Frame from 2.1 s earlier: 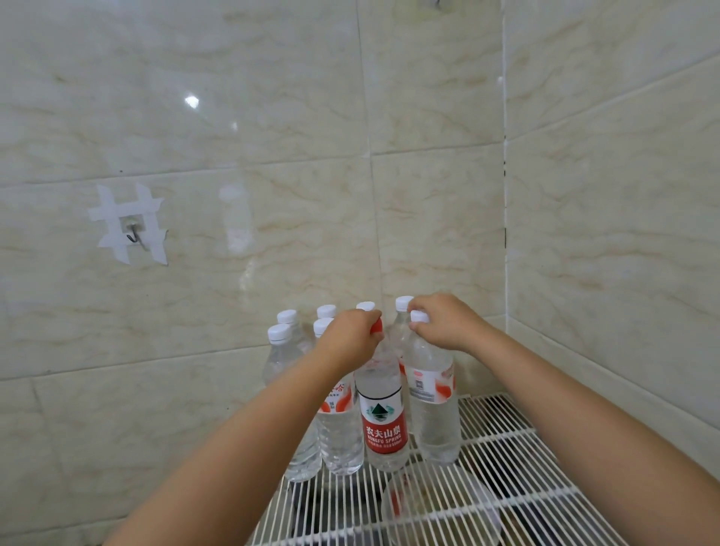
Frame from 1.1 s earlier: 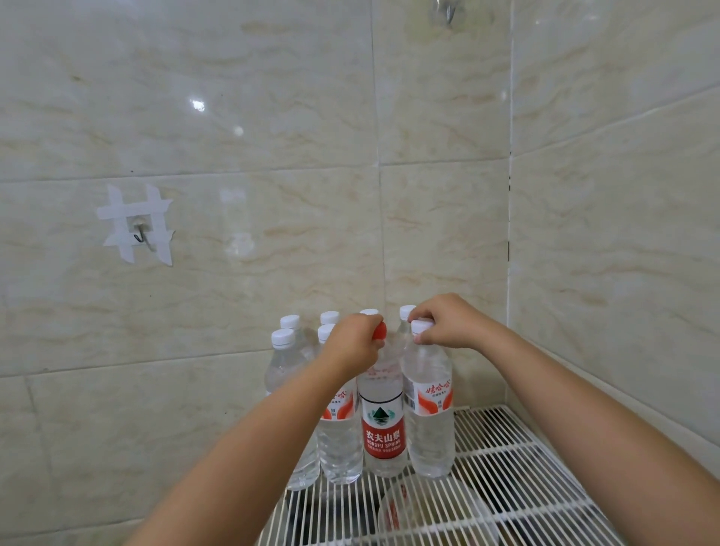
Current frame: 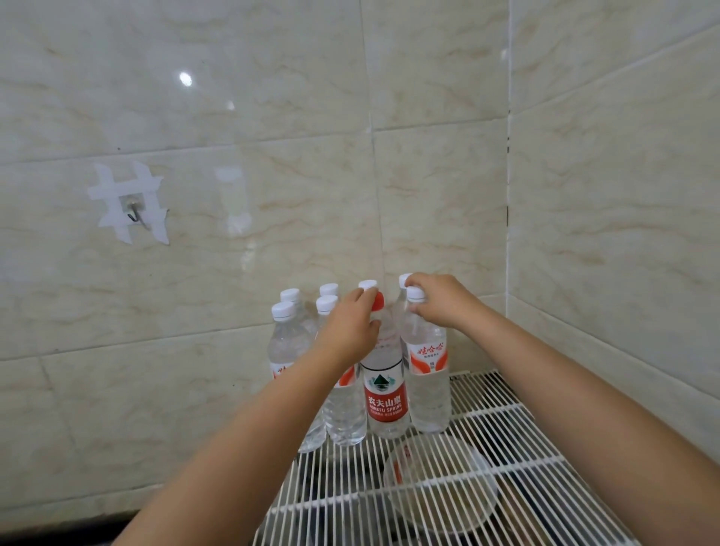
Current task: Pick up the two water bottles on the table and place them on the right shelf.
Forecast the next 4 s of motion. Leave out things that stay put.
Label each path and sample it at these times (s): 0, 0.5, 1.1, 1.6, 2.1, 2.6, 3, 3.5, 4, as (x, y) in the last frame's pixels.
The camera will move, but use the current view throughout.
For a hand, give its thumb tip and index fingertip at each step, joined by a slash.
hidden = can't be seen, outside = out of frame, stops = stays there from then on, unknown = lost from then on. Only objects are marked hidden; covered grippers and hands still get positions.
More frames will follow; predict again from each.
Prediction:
left hand: (377, 316)/(376, 286) (328, 324)/(341, 288) outside unknown
right hand: (409, 302)/(403, 279) (401, 306)/(399, 280) outside unknown

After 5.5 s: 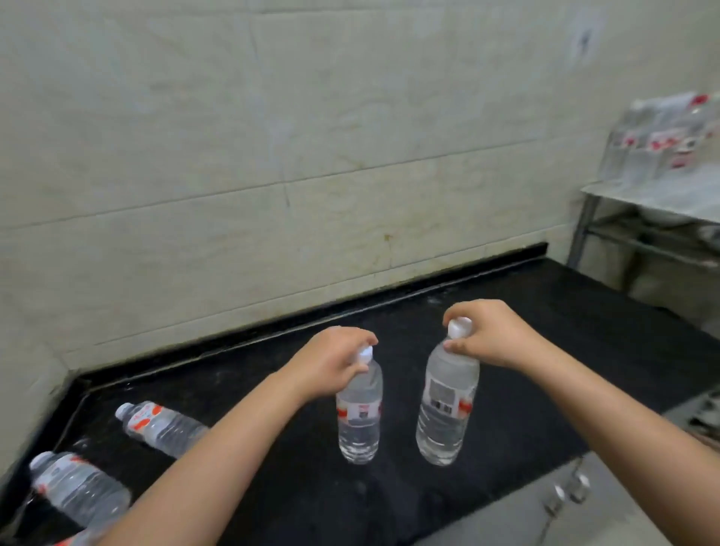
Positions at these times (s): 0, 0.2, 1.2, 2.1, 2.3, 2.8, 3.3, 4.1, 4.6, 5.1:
white-capped water bottle: (448, 396) (601, 365) outside (709, 143) (709, 143) (711, 143) (713, 142) (709, 141) outside hidden
white-capped water bottle: (359, 408) (518, 376) outside (693, 143) (693, 144) (702, 143) (706, 140) (710, 137) outside hidden
left hand: (375, 357)/(382, 329) (540, 324)/(546, 301) outside (689, 114)/(682, 105) (685, 116)/(681, 105) (699, 111)/(682, 103) (700, 110)/(684, 101) (696, 113)/(682, 102) (674, 135)/(655, 123) outside/(707, 287)
right hand: (440, 341)/(436, 323) (612, 304)/(605, 284) outside (707, 111)/(695, 104) (710, 111)/(699, 113) (707, 107)/(702, 109) (710, 110)/(699, 105) (706, 111)/(695, 102) (707, 118)/(691, 121) (719, 267)/(675, 258)

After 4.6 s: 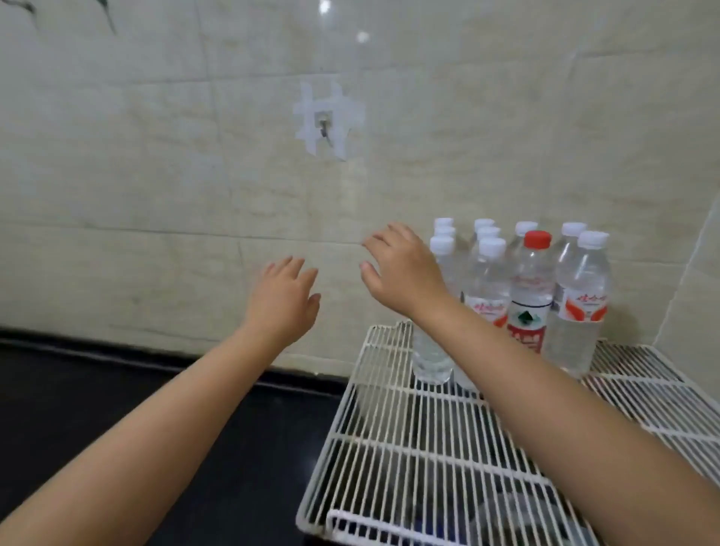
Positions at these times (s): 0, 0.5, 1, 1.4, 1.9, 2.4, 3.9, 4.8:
left hand: (318, 288)/(312, 259) outside outside outside outside outside outside outside
right hand: (367, 274)/(373, 272) outside outside outside outside outside outside unknown

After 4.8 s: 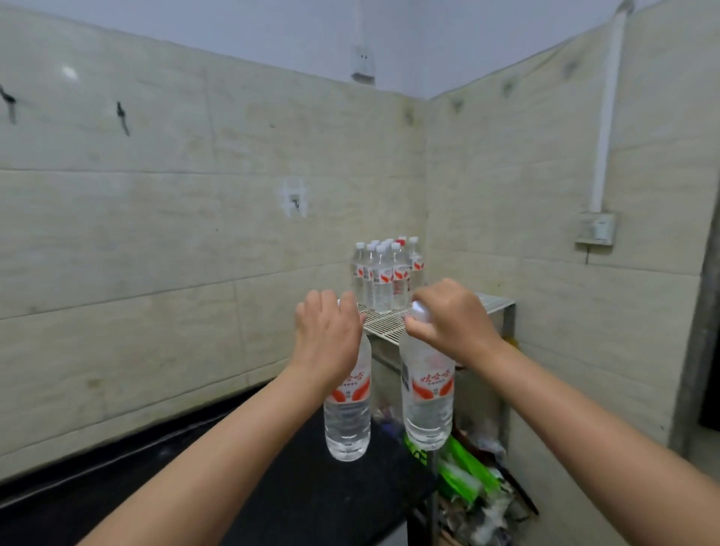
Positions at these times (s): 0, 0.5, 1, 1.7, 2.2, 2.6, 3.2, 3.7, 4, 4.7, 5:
white-capped water bottle: (348, 385) (424, 285) (432, 270) (408, 279) stops
white-capped water bottle: (428, 381) (469, 287) (455, 272) (422, 276) (421, 275) (419, 270) stops
left hand: (354, 317)/(341, 308) (430, 241)/(421, 238) (439, 237)/(427, 242) (416, 245)/(407, 241) (415, 243)/(406, 236) (393, 256)/(386, 259) (322, 459)/(288, 453) outside unknown
right hand: (408, 321)/(425, 319) (457, 241)/(466, 242) (445, 235)/(447, 234) (421, 247)/(421, 247) (419, 243)/(418, 247) (408, 245)/(401, 247) (316, 435)/(286, 419) outside outside outside outside

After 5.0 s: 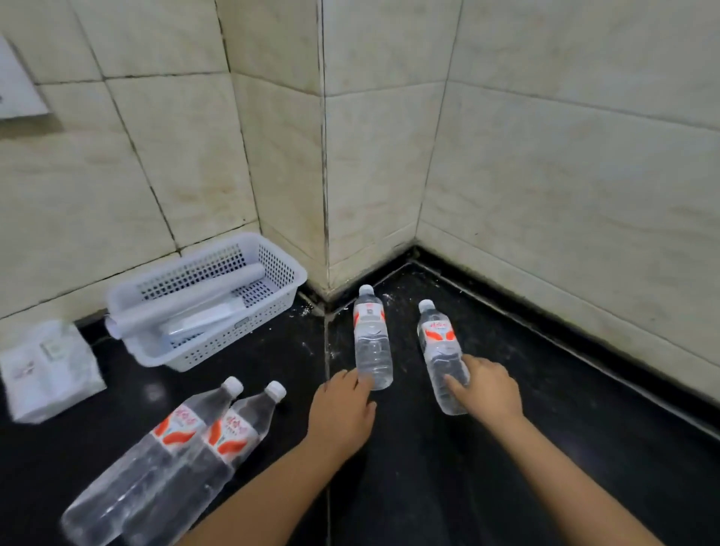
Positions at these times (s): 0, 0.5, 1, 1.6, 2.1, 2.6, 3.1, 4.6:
white-capped water bottle: (371, 338) (372, 336) (347, 436) (343, 447) (328, 489) outside hidden hidden
white-capped water bottle: (443, 357) (443, 357) (467, 432) (495, 439) (530, 542) hidden hidden hidden
left hand: (375, 394)/(372, 370) (392, 344)/(370, 314) (355, 438)/(351, 409) (394, 382)/(383, 370) (408, 429)/(405, 401) outside unknown
right hand: (445, 375)/(459, 362) (427, 352)/(453, 330) (427, 401)/(464, 377) (453, 362)/(465, 353) (525, 474)/(523, 450) unknown

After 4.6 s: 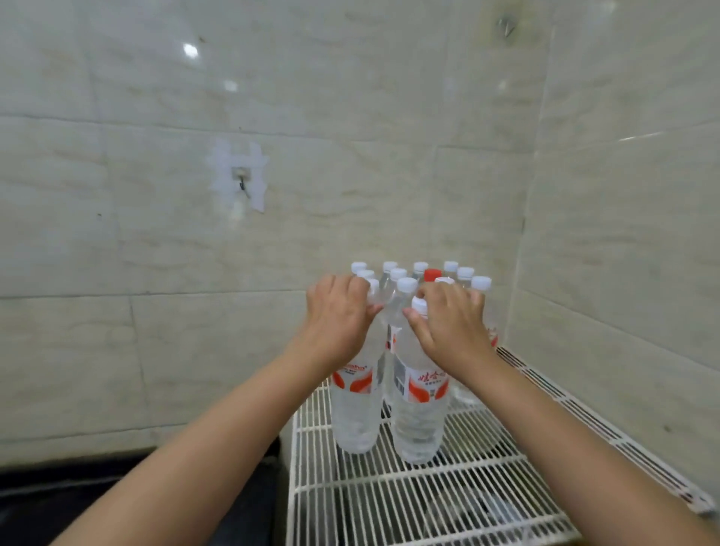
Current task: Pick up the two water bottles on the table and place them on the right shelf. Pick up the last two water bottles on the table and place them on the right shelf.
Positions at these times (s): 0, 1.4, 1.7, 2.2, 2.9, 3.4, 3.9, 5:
white-capped water bottle: (356, 377) (377, 369) (381, 368) (383, 377) (380, 375) (383, 366) (384, 366) hidden
white-capped water bottle: (421, 385) (420, 365) (422, 364) (428, 365) (424, 367) (426, 363) (423, 364) hidden
left hand: (383, 296)/(360, 298) (379, 300)/(366, 283) (392, 299)/(370, 284) (376, 316)/(380, 291) (384, 313)/(385, 289) (388, 294)/(383, 276) (385, 300)/(375, 286) unknown
right hand: (405, 309)/(419, 310) (403, 302)/(407, 287) (406, 303)/(410, 287) (416, 304)/(418, 288) (411, 305)/(414, 292) (413, 299)/(416, 289) (410, 301)/(412, 285) unknown

